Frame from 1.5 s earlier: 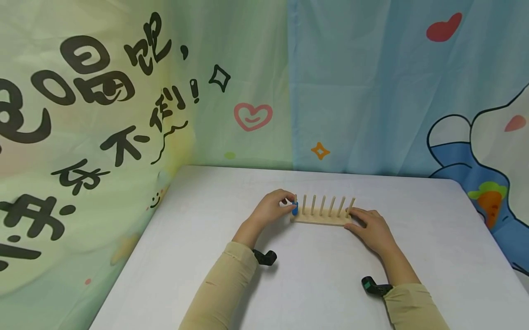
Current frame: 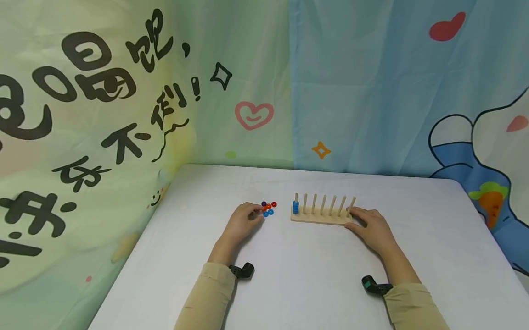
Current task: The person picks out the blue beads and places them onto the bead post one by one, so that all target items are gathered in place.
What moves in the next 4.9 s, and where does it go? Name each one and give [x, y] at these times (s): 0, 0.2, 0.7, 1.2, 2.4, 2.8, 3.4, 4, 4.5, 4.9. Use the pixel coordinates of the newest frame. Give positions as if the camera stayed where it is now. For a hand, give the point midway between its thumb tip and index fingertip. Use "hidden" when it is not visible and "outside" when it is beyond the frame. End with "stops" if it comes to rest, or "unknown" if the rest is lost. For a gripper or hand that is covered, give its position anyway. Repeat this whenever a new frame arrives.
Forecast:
blue bead: [265, 214] [265, 214] [265, 216] [271, 203] [297, 192] [297, 194] [296, 200] stops
left hand: [270, 212] [272, 213] [272, 214] [279, 203] [304, 192] [304, 194] [302, 199] [299, 199] [279, 207] [277, 211]

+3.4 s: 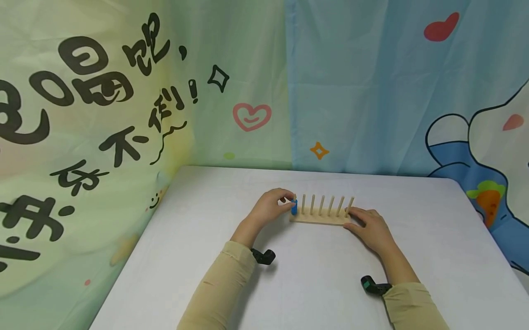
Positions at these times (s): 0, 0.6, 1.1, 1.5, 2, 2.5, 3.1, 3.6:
blue bead: [270, 213] [270, 213] [270, 213] [270, 213] [269, 215] [269, 213] [279, 192] hidden
left hand: [300, 200] [298, 200] [277, 208] [275, 212] [276, 214] [277, 211] [286, 192] unknown

